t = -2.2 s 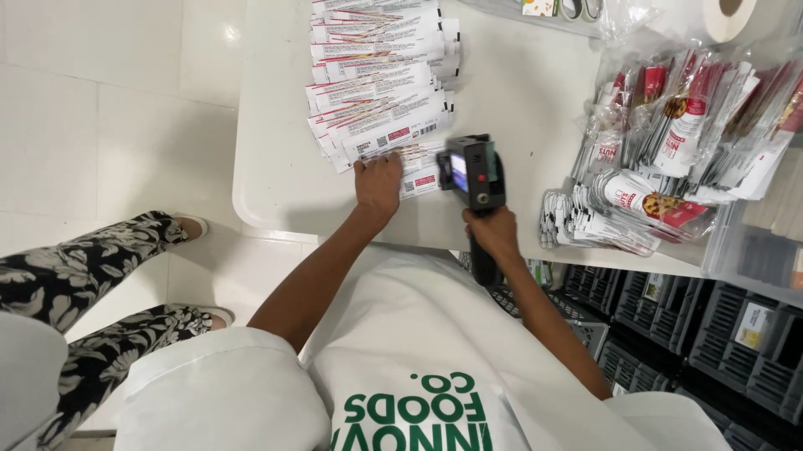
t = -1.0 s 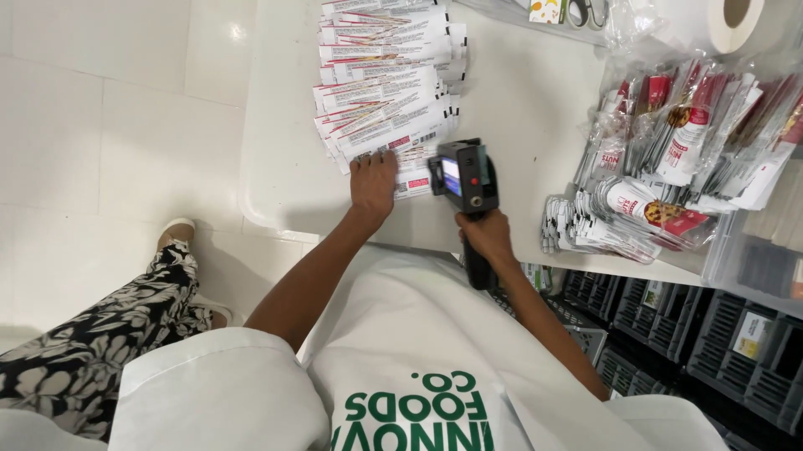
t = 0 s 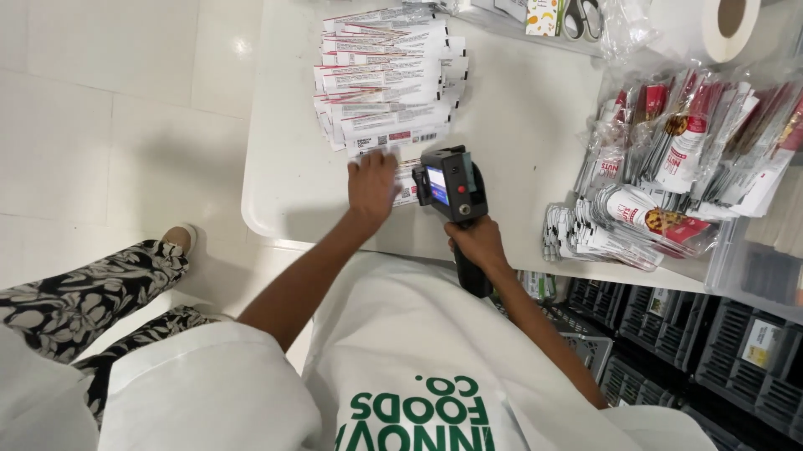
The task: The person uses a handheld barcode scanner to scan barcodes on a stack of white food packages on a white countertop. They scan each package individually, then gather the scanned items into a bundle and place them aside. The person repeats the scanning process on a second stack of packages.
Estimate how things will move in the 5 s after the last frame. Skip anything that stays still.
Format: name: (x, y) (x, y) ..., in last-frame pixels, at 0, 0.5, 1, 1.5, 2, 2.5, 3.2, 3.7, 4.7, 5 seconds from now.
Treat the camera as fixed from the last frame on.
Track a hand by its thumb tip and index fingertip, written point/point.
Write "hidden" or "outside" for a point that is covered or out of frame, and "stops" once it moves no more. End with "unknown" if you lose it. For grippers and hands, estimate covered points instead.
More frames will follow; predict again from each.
black handheld scanner: (453, 190) (484, 186) (496, 183) (479, 183) (463, 185) (450, 190) (466, 180) (452, 185) (509, 169) (472, 180)
thin stack of white food packages: (405, 180) (408, 186) (419, 185) (418, 184) (410, 184) (406, 186) (414, 186) (407, 186) (426, 182) (414, 189)
left hand: (396, 184)/(391, 165) (361, 167)/(361, 149) (384, 182)/(384, 176) (388, 192)/(391, 184) (384, 190)/(387, 180) (387, 190)/(389, 178) (387, 194)/(391, 185) (393, 201)/(390, 186) (392, 185)/(393, 180) (396, 181)/(387, 158)
right hand: (445, 227)/(454, 236) (468, 221)/(475, 228) (476, 218)/(479, 228) (471, 218)/(477, 227) (456, 220)/(462, 228) (445, 224)/(455, 233) (459, 217)/(471, 221) (450, 222)/(459, 231) (487, 202)/(497, 209) (467, 215)/(476, 224)

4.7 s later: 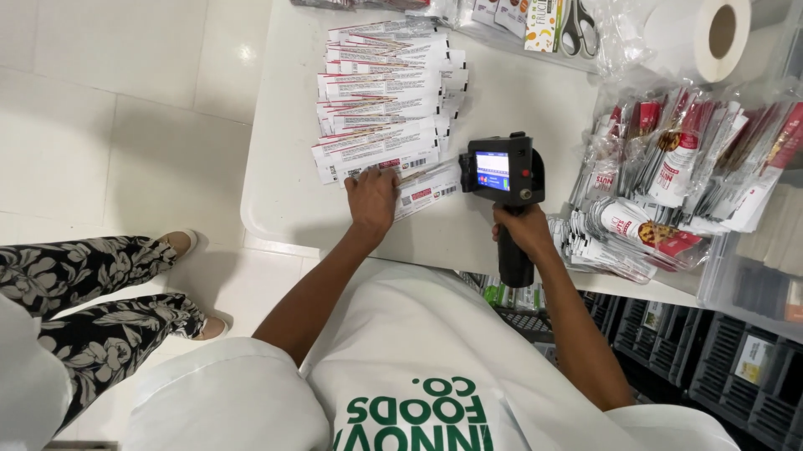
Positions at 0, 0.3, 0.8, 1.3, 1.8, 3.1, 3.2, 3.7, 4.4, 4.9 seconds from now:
black handheld scanner: (506, 179) (469, 189) (498, 178) (519, 166) (544, 146) stops
stack of white and red food packages: (386, 100) (386, 100) (386, 100) (386, 100) (395, 103) (419, 163) (420, 166) (437, 152) (442, 174) (460, 192)
left hand: (391, 193)/(392, 187) (394, 189)/(386, 166) (390, 199)/(387, 181) (380, 183)/(383, 178) (397, 115)/(376, 77) (436, 185)/(404, 149) (439, 186)/(406, 156) (453, 179)/(424, 131) (446, 202)/(445, 142) (505, 180)/(448, 133)
right hand: (483, 212)/(493, 218) (463, 223)/(473, 233) (483, 214)/(484, 211) (495, 200)/(495, 194) (509, 164)/(511, 168) (438, 170)/(447, 167) (439, 173)/(446, 166) (450, 170)/(459, 155) (453, 204)/(461, 141) (468, 194)/(458, 176)

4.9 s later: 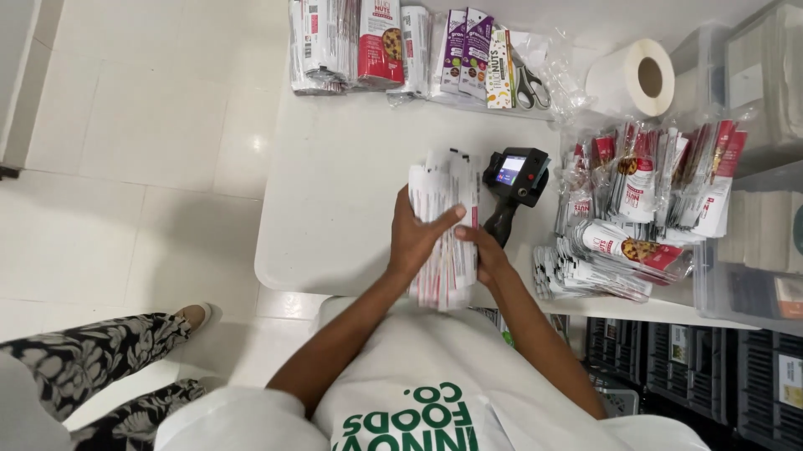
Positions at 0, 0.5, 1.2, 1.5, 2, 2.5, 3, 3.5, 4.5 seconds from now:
stack of white and red food packages: (444, 228) (437, 256) (461, 233) (464, 227) (507, 171) (542, 206) (534, 177) (448, 209) (456, 170)
clear plastic bag: (565, 78) (565, 78) (565, 78) (565, 78) (565, 78) (574, 63) (535, 67) (409, 134) (408, 147)
left hand: (470, 205)/(423, 177) (414, 146)/(438, 146) (408, 203)/(441, 193) (432, 181)/(424, 117) (487, 238)/(476, 206) (534, 65)/(587, 36) (528, 69)/(517, 69) (408, 143)/(413, 143) (409, 142)/(393, 132)
right hand: (452, 230)/(443, 218) (447, 237)/(430, 230) (515, 181)/(470, 178) (467, 213)/(458, 191) (476, 176)/(515, 157) (541, 184)/(550, 171) (536, 151)/(547, 135) (439, 221)/(450, 152) (437, 173)/(478, 152)

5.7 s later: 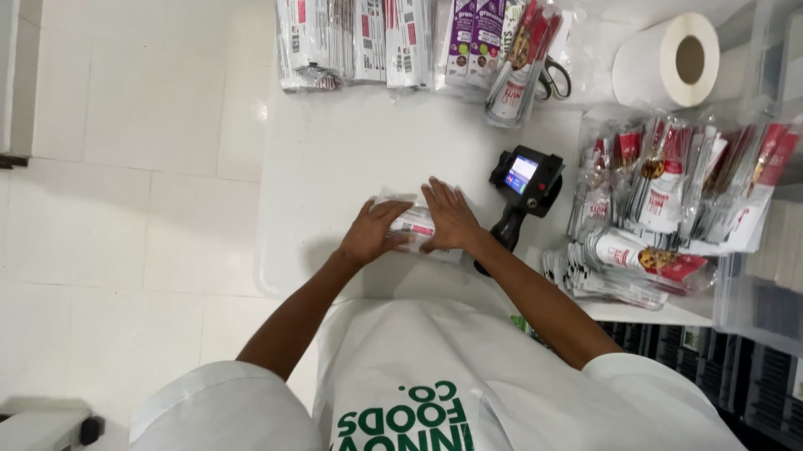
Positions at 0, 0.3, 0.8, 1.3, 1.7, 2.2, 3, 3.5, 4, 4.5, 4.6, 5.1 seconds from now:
black handheld scanner: (527, 185) (527, 185) (527, 185) (527, 185) (527, 185) (527, 185) (527, 185) (527, 185) (529, 209) (449, 245) (456, 242) (532, 199)
stack of white and red food packages: (417, 228) (419, 233) (421, 258) (414, 247) (424, 248) (428, 234) (423, 207) (423, 239) (427, 240) (406, 242) (412, 242) (427, 241)
clear plastic bag: (417, 225) (419, 233) (420, 263) (409, 248) (421, 252) (432, 249) (520, 213) hidden hidden hidden hidden hidden
left hand: (410, 239)/(412, 206) (417, 228)/(413, 226) (408, 253)/(399, 266) (339, 191)/(363, 234) (363, 176)/(383, 216) (375, 193)/(396, 217) (391, 197)/(381, 185) (405, 236)/(374, 233) (398, 241)/(391, 235) stops
right hand: (421, 253)/(422, 188) (421, 262)/(423, 212) (435, 282)/(423, 245) (442, 290)/(421, 261) (448, 296)/(434, 271) (440, 292)/(431, 262) (531, 224)/(538, 192) (520, 229)/(541, 227) (502, 242)/(500, 253) (445, 275)/(456, 285) (452, 274)/(463, 284) (512, 228)/(515, 232)

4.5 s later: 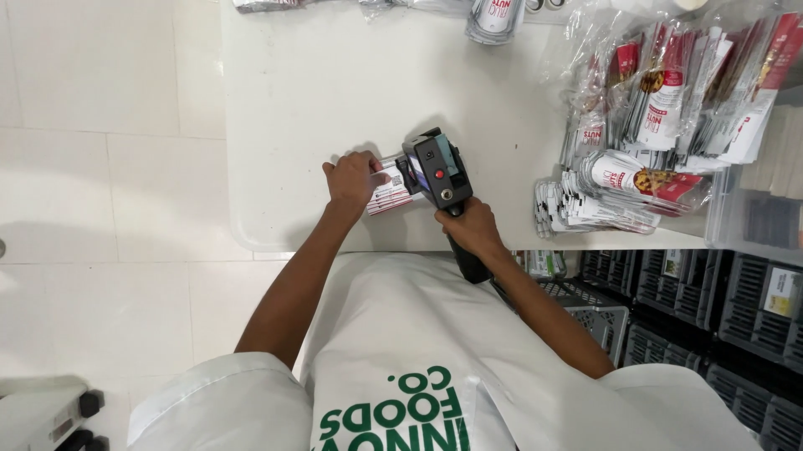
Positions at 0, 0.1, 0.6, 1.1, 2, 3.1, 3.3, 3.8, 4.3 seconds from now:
black handheld scanner: (439, 175) (446, 172) (524, 121) (532, 101) (532, 101) (532, 101) (532, 101) (532, 101) (530, 119)
stack of white and red food packages: (496, 16) (496, 16) (496, 16) (496, 16) outside outside (659, 38) (654, 178) (654, 178)
stack of white and red food packages: (393, 183) (398, 182) (415, 181) (415, 181) (415, 181) (415, 181) (415, 181) (416, 174) (411, 182)
single white food package: hidden hidden (415, 150) (469, 115) outside hidden hidden hidden hidden
left hand: (386, 180)/(377, 176) (384, 179)/(378, 175) (383, 174)/(377, 172) (419, 115)/(420, 106) (481, 4)/outside outside (475, 99)/(464, 77) (386, 178)/(388, 167) (381, 189)/(377, 174)
right hand: (437, 209)/(449, 219) (444, 208)/(455, 218) (504, 155)/(508, 160) (543, 134)/(565, 126) outside outside (608, 77)/(632, 89) (631, 172)/(681, 171) (506, 157)/(509, 154)

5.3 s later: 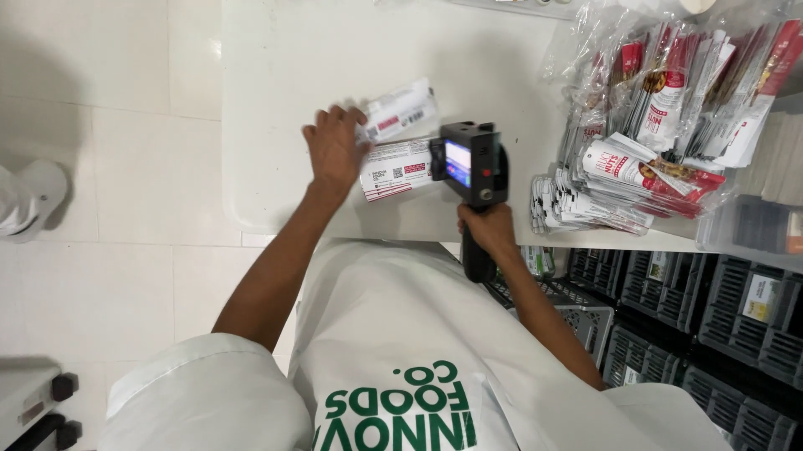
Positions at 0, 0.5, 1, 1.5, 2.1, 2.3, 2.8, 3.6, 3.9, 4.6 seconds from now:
black handheld scanner: (470, 170) (490, 172) (484, 167) (458, 170) (459, 173) (488, 170) (499, 171) (514, 171) (453, 179) (447, 183)
single white food package: (394, 113) (365, 99) (365, 99) hidden hidden hidden hidden hidden hidden hidden
single white food package: hidden (411, 140) (367, 108) hidden hidden hidden hidden hidden hidden hidden
single white food package: hidden hidden (413, 152) (370, 109) hidden hidden hidden hidden hidden hidden
single white food package: hidden hidden hidden hidden (402, 165) (402, 130) (369, 115) hidden hidden hidden
single white food package: hidden hidden hidden hidden hidden hidden (418, 147) (368, 111) hidden hidden
single white food package: hidden hidden hidden hidden hidden hidden hidden (420, 152) (358, 95) (358, 95)
left hand: (364, 146)/(361, 125) (376, 168)/(375, 156) (384, 172)/(381, 162) (383, 172)/(379, 166) (381, 178)/(379, 171) (363, 154)/(360, 140) (386, 172)/(381, 165) (383, 174)/(382, 166) (384, 181)/(380, 166) (385, 171)/(379, 156)
right hand: (458, 208)/(460, 220) (473, 207)/(471, 218) (468, 205)/(469, 215) (451, 210)/(455, 220) (454, 210)/(460, 223) (471, 205)/(472, 221) (476, 208)/(479, 220) (488, 207)/(487, 216) (447, 218)/(453, 229) (443, 222)/(449, 233)

